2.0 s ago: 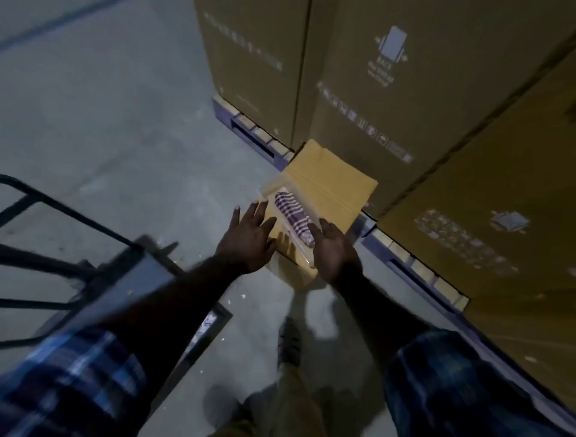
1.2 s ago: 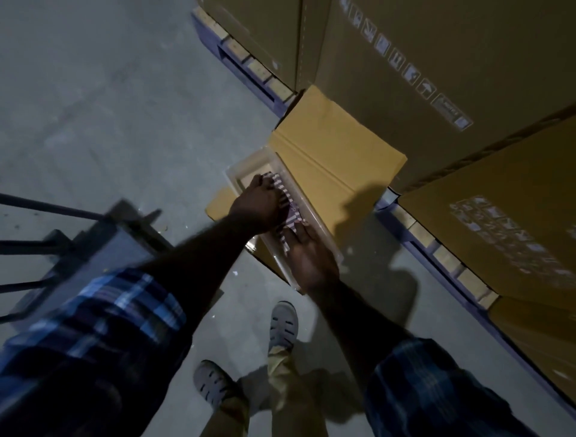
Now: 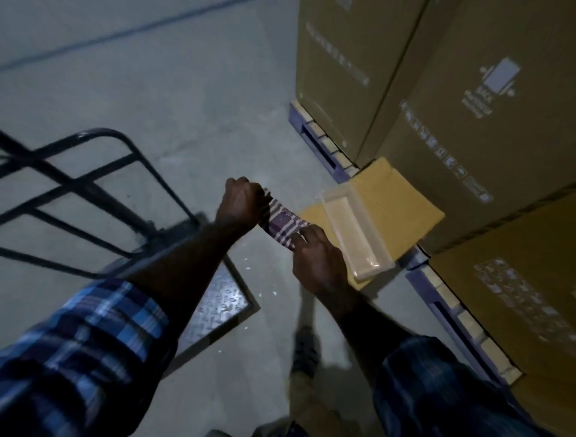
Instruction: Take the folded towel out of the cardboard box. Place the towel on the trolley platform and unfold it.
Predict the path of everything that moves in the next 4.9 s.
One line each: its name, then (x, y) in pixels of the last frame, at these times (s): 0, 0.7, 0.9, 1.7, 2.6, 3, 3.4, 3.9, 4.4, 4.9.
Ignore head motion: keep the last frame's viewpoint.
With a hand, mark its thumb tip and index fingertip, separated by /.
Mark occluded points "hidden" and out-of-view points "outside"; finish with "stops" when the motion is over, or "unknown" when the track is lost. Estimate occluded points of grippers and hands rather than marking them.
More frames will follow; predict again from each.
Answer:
purple and white checkered towel: (283, 223) outside outside (23, 348) (103, 328) (154, 345) (179, 333) (213, 315) (217, 310) (212, 311)
left hand: (263, 204)/(256, 209) outside outside (22, 369)/(4, 333) (89, 337)/(85, 339) (141, 355)/(143, 354) (170, 333)/(172, 332) (201, 307)/(201, 301) (180, 341)/(171, 330) (153, 355)/(138, 350)
right hand: (302, 254)/(295, 240) (44, 356)/(32, 300) outside/(4, 316) (22, 332)/(0, 308) (143, 324)/(125, 307) (174, 337)/(176, 324) (198, 317)/(195, 303) (227, 302)/(227, 288) (212, 314)/(214, 295) (201, 317)/(206, 297)

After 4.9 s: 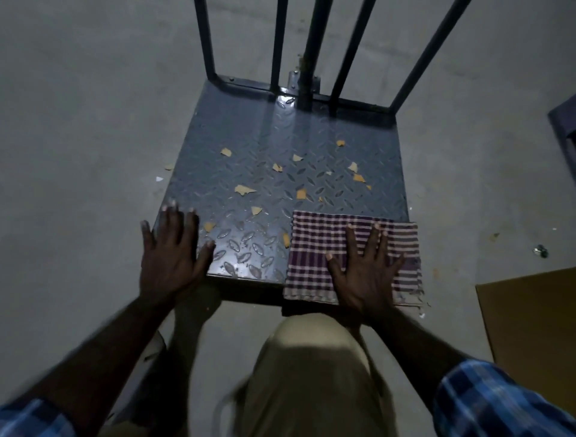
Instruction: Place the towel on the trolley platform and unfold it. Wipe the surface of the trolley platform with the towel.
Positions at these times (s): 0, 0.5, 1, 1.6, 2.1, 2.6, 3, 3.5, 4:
purple and white checkered towel: (353, 259) (240, 238) (200, 223) (204, 203) (239, 192) (262, 194) (278, 220) (332, 247) (360, 254)
left hand: (210, 244)/(192, 217) (166, 222)/(140, 203) (141, 206)/(115, 190) (158, 197)/(141, 185) (184, 199)/(164, 181) (196, 208)/(178, 189) (217, 213)/(198, 188) (215, 215)/(197, 190) (210, 211)/(189, 191)
right hand: (330, 253)/(351, 228) (210, 250)/(221, 215) (159, 237)/(158, 202) (168, 214)/(166, 184) (210, 191)/(225, 166) (240, 190)/(253, 167) (255, 215)/(266, 186) (312, 238)/(328, 212) (343, 246)/(368, 227)

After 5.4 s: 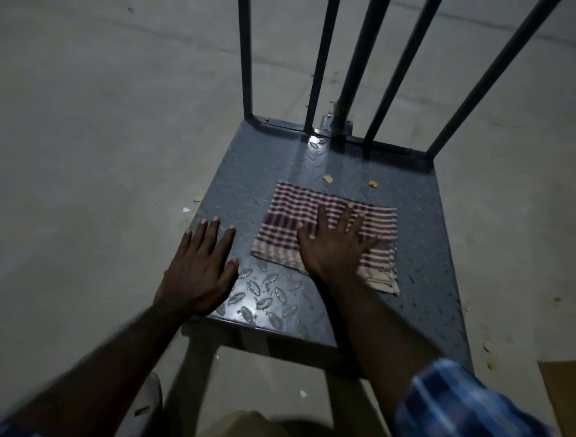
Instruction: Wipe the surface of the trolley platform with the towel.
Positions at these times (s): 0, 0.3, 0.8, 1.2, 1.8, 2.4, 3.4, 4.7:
purple and white checkered towel: (328, 236) (295, 253) (252, 221) (238, 201) (245, 207) (288, 189) (237, 161) (363, 209)
left hand: (235, 259)/(228, 227) (238, 255)/(223, 221) (242, 261)/(228, 231) (215, 239)/(210, 216) (227, 241)/(222, 216) (237, 251)/(228, 222) (244, 235)/(235, 210) (247, 233)/(235, 209)
right hand: (301, 224)/(324, 205) (265, 251)/(283, 221) (230, 233)/(235, 207) (210, 215)/(213, 191) (227, 217)/(223, 195) (264, 183)/(281, 166) (203, 172)/(211, 158) (342, 208)/(355, 188)

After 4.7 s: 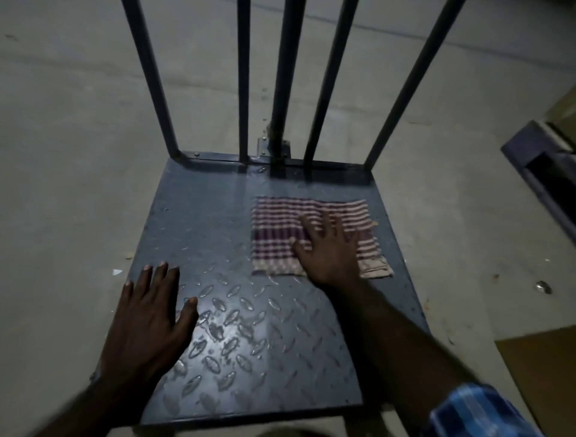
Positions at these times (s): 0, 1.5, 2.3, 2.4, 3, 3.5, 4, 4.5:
purple and white checkered towel: (316, 237) (352, 221) (343, 187) (339, 194) (257, 194) (201, 187) (186, 185) (138, 305)
left hand: (193, 299)/(175, 269) (192, 303)/(174, 275) (193, 299)/(176, 269) (192, 300)/(175, 269) (193, 299)/(177, 271) (190, 298)/(157, 260) (158, 282)/(132, 253) (65, 274)/(65, 251)
right hand: (294, 241)/(304, 215) (339, 220)/(352, 201) (327, 188)/(343, 178) (306, 196)/(314, 182) (228, 201)/(235, 178) (167, 199)/(180, 177) (144, 203)/(151, 188) (106, 347)/(106, 325)

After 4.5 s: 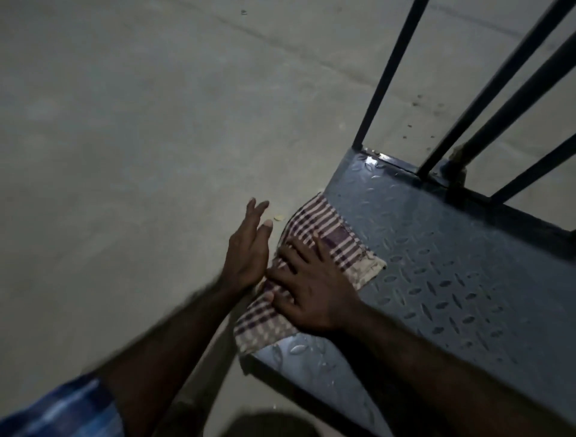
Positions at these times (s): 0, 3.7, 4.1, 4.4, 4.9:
purple and white checkered towel: (301, 270) (538, 252) (541, 254) (527, 264) (445, 217)
left hand: (269, 219)/(268, 200) (336, 282)/(306, 246) (351, 281)/(322, 240) (353, 281)/(324, 242) (347, 280)/(321, 242)
right hand: (272, 293)/(270, 273) (516, 241)/(527, 233) (506, 243)/(518, 230) (479, 243)/(493, 223) (398, 192)/(418, 181)

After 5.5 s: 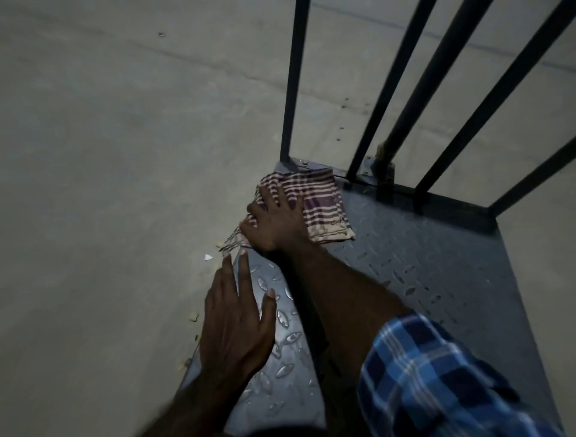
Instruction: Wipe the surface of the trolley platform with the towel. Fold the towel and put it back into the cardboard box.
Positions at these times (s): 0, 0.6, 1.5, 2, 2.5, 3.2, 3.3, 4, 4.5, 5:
purple and white checkered towel: (293, 209) (251, 360) (496, 362) (461, 233) (368, 268) (390, 385) (392, 391) (381, 393) outside hidden
left hand: (270, 289)/(244, 252) (201, 253)/(204, 247) (296, 305)/(264, 274) (313, 304)/(291, 261) (303, 293)/(289, 257) (307, 381)/(300, 337) (309, 384)/(301, 346) unknown
right hand: (243, 222)/(249, 205) (199, 430)/(182, 389) (468, 357)/(482, 327) (441, 226)/(453, 214) (317, 264)/(327, 235) (334, 400)/(348, 355) (364, 399)/(374, 363) (408, 359)/(410, 343) outside unknown

